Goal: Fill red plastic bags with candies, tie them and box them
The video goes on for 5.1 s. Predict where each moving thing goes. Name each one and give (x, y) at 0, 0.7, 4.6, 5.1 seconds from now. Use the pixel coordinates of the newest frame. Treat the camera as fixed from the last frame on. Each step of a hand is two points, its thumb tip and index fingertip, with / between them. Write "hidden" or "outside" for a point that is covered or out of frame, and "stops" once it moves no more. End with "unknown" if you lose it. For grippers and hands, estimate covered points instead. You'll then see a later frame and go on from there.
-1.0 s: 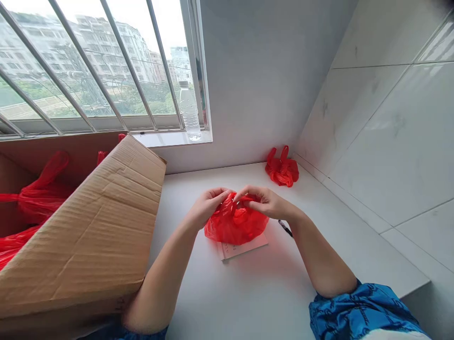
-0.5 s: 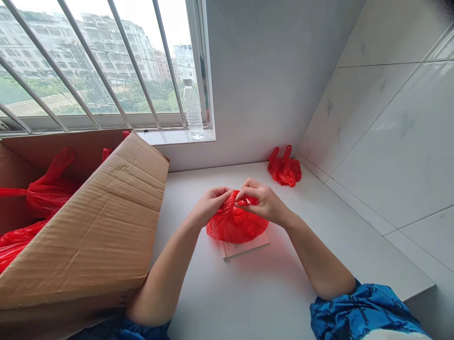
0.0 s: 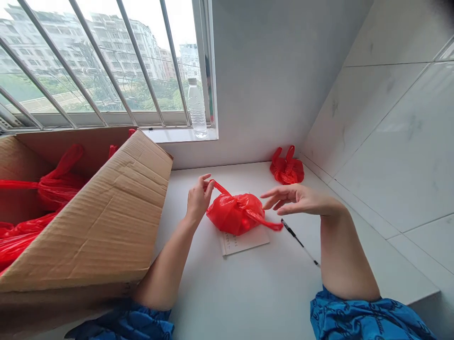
red plastic bag of candies: (236, 213) (240, 223) hidden hidden
left hand: (212, 182)/(211, 178) (235, 211)/(236, 201) unknown
right hand: (277, 212)/(266, 202) (239, 212)/(236, 196) (251, 232)/(251, 248) unknown

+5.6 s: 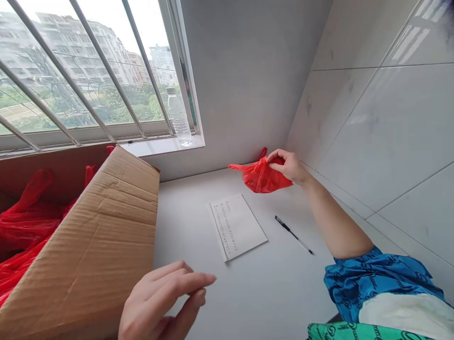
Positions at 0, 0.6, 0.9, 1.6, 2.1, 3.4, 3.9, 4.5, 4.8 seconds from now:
red plastic bag of candies: (265, 177) (231, 221) (229, 219) (234, 216) (233, 210) (240, 218) (236, 219) stops
left hand: (197, 290)/(218, 284) (227, 216)/(231, 213) (220, 211)/(223, 214) (225, 214)/(230, 211) (207, 208)/(218, 206) (233, 226)/(238, 225) (228, 224)/(227, 223) (220, 215)/(222, 212) (232, 211)/(234, 207)
right hand: (273, 161)/(269, 161) (245, 202)/(241, 206) (242, 204)/(242, 208) (240, 206)/(242, 210) (254, 192)/(248, 188) (251, 212)/(250, 215) (250, 205)/(257, 211) (246, 204)/(248, 209) (243, 203)/(239, 209)

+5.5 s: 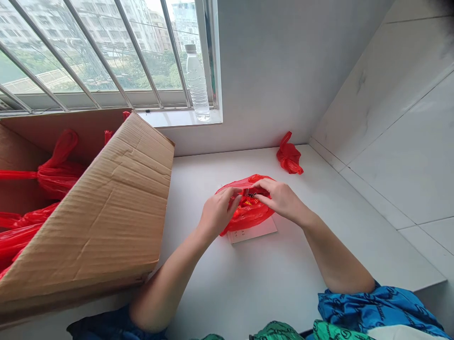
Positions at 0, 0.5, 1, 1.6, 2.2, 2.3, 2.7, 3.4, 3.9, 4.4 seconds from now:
left hand: (239, 199)/(243, 199) (230, 219)/(230, 229) (235, 219)/(234, 213) (235, 205)/(239, 206) (244, 200)/(240, 205) (243, 199)/(238, 205) (234, 203)/(227, 212) (242, 199)/(239, 206) (238, 194)/(238, 196) (232, 198)/(230, 203)
right hand: (257, 196)/(250, 194) (257, 199)/(257, 197) (249, 215)/(247, 210) (254, 193)/(255, 196) (249, 197)/(253, 200) (248, 195)/(251, 198) (254, 210)/(254, 211) (243, 206)/(246, 203) (255, 199)/(249, 198) (255, 197)/(250, 194)

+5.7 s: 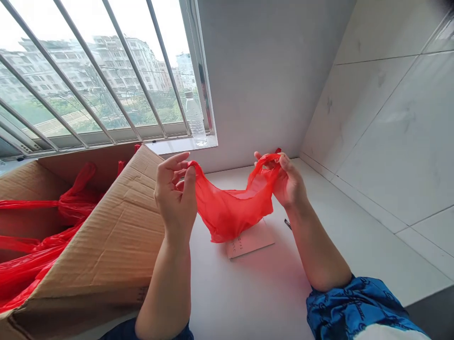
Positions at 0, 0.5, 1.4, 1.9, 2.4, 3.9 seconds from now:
red plastic bag of candies: (233, 210) (231, 225) (237, 222) (237, 224) (237, 216) (247, 225)
left hand: (197, 168)/(189, 157) (233, 185)/(238, 178) (237, 193)/(240, 191) (234, 187)/(244, 189) (211, 186)/(214, 186) (243, 229)/(242, 211)
right hand: (280, 157)/(263, 157) (226, 200)/(223, 184) (247, 178)/(237, 188) (244, 193)/(246, 194) (269, 216)/(291, 225) (244, 227)/(240, 209)

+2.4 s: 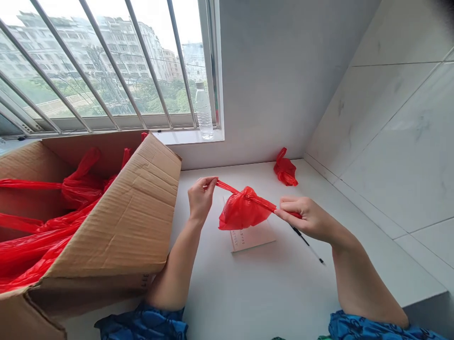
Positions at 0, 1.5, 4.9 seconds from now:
red plastic bag of candies: (244, 211) (250, 221) hidden
left hand: (219, 179)/(221, 179) (246, 225)/(246, 207) (5, 298)/(41, 285)
right hand: (277, 213)/(299, 223) (247, 222)/(244, 204) (246, 245)/(252, 248)

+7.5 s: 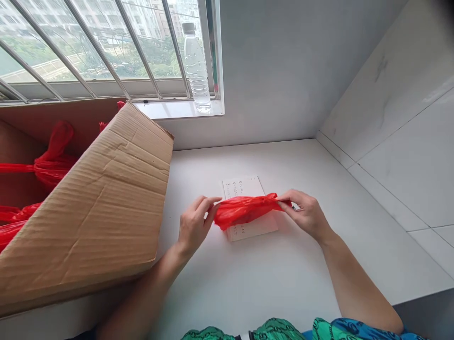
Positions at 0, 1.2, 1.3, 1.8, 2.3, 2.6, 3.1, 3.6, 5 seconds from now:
red plastic bag of candies: (245, 210) (255, 209) (256, 214) (252, 218) (256, 205) (253, 204) (253, 207) (255, 205) (254, 203)
left hand: (217, 208)/(221, 203) (226, 200)/(219, 183) (231, 206)/(230, 195) (223, 214)/(225, 215) (259, 267)/(274, 274) (242, 214)/(234, 200) (238, 208)/(239, 202) (233, 205)/(229, 203) (236, 204)/(237, 200)
right hand: (280, 203)/(276, 206) (297, 203)/(302, 190) (289, 210)/(291, 199) (268, 218)/(269, 218) (257, 226)/(249, 207) (275, 216)/(272, 209) (266, 208)/(264, 209) (272, 201)/(277, 205) (242, 204)/(244, 205)

